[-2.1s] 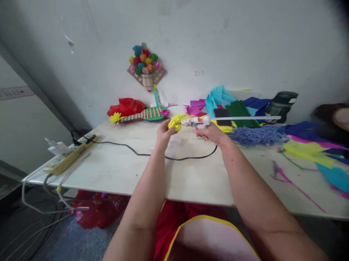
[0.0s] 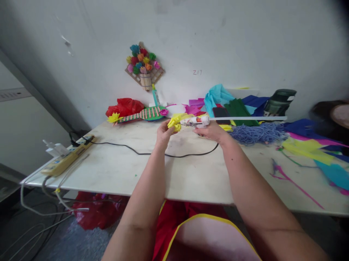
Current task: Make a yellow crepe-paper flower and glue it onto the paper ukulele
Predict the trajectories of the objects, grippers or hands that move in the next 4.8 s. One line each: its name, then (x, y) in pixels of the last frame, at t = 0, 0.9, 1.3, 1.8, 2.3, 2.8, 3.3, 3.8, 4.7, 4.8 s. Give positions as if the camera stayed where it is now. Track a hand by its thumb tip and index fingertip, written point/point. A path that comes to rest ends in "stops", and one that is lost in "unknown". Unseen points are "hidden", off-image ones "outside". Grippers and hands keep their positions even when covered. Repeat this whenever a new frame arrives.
yellow crepe-paper flower: (174, 123) (175, 123) (174, 123) (170, 123) (168, 124) (168, 124) (169, 123) (175, 126) (180, 131) (180, 131)
white hot glue gun: (198, 120) (197, 121) (196, 122) (193, 121) (190, 128) (181, 134) (177, 136) (178, 143) stops
left hand: (176, 126)/(173, 120) (176, 125)/(174, 120) (175, 125)/(172, 120) (170, 125)/(168, 121) (166, 125)/(165, 121) (166, 125)/(165, 122) (167, 125)/(166, 122) (172, 128)/(172, 123) (176, 129)/(180, 124) (175, 129)/(179, 124)
right hand: (194, 131)/(197, 131) (193, 132)/(195, 131) (193, 132)/(195, 130) (194, 130)/(199, 130) (194, 133)/(196, 128) (186, 138)/(186, 132) (187, 140)/(182, 134) (188, 132)/(186, 131) (187, 131)/(182, 127) (187, 131)/(182, 126)

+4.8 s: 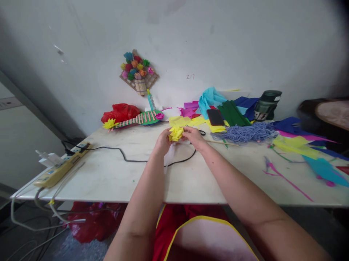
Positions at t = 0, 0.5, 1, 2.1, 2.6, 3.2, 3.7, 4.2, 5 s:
yellow crepe-paper flower: (176, 134) (176, 133) (173, 136) (180, 139) (181, 141) (182, 142) (182, 142) stops
left hand: (171, 132)/(175, 127) (168, 128)/(173, 124) (166, 127)/(174, 126) (175, 131)/(176, 131) (175, 132)/(175, 133) (178, 135)/(176, 136) (176, 135)/(176, 135) (175, 135)/(175, 134) (177, 138)/(177, 138)
right hand: (182, 134)/(178, 130) (182, 134)/(180, 131) (179, 136)/(176, 131) (183, 135)/(179, 131) (183, 136)/(179, 132) (183, 135)/(181, 133) stops

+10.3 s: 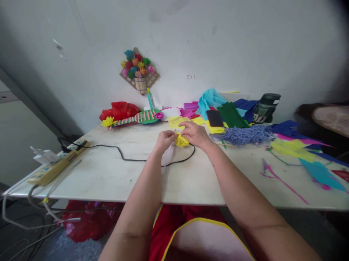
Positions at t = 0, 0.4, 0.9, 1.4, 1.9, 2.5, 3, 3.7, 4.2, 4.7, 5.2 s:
yellow crepe-paper flower: (182, 140) (182, 142) (181, 142) (182, 145) (182, 145) (181, 146) (181, 145) (182, 146) (179, 142) (179, 141) (181, 149)

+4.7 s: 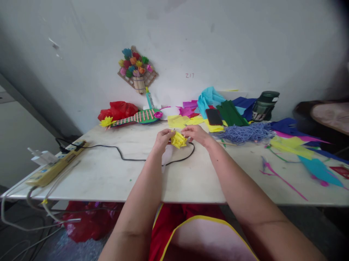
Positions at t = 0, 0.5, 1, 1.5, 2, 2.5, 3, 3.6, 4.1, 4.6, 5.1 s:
yellow crepe-paper flower: (179, 140) (180, 148) (180, 148) (179, 142) (178, 138) (178, 138) (177, 138) stops
thin wooden stick: (220, 143) (220, 143) (220, 143) (220, 143) (220, 143) (220, 143) (220, 143) (220, 143) (207, 136) (196, 131) (191, 130)
left hand: (178, 132)/(174, 134) (183, 138)/(178, 141) (182, 139)/(178, 141) (176, 135)/(180, 135) (177, 139)/(179, 134) (177, 138)/(179, 133) (177, 137)/(178, 133) (173, 134)/(172, 131) (174, 134)/(171, 130) (174, 136)/(173, 131) (175, 136)/(174, 131)
right hand: (183, 134)/(182, 134) (181, 136)/(179, 136) (180, 136)/(180, 138) (183, 132)/(184, 133) (185, 128)/(186, 130) (182, 130)/(183, 130) (181, 130)/(181, 132) (203, 139)/(201, 137) (202, 141)/(200, 139) (195, 133)/(194, 136) (186, 130)/(182, 129)

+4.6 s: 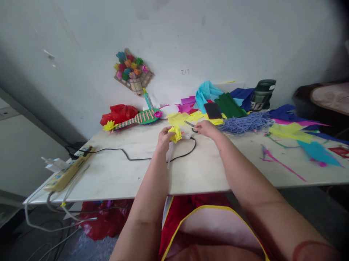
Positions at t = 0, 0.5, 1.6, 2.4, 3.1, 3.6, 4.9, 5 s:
right hand: (195, 129)/(194, 131) (186, 126)/(182, 126) (183, 130)/(178, 127) (184, 129)/(176, 126) (182, 128)/(178, 128) (182, 128)/(179, 127) (184, 127)/(182, 129) (184, 128)/(182, 129)

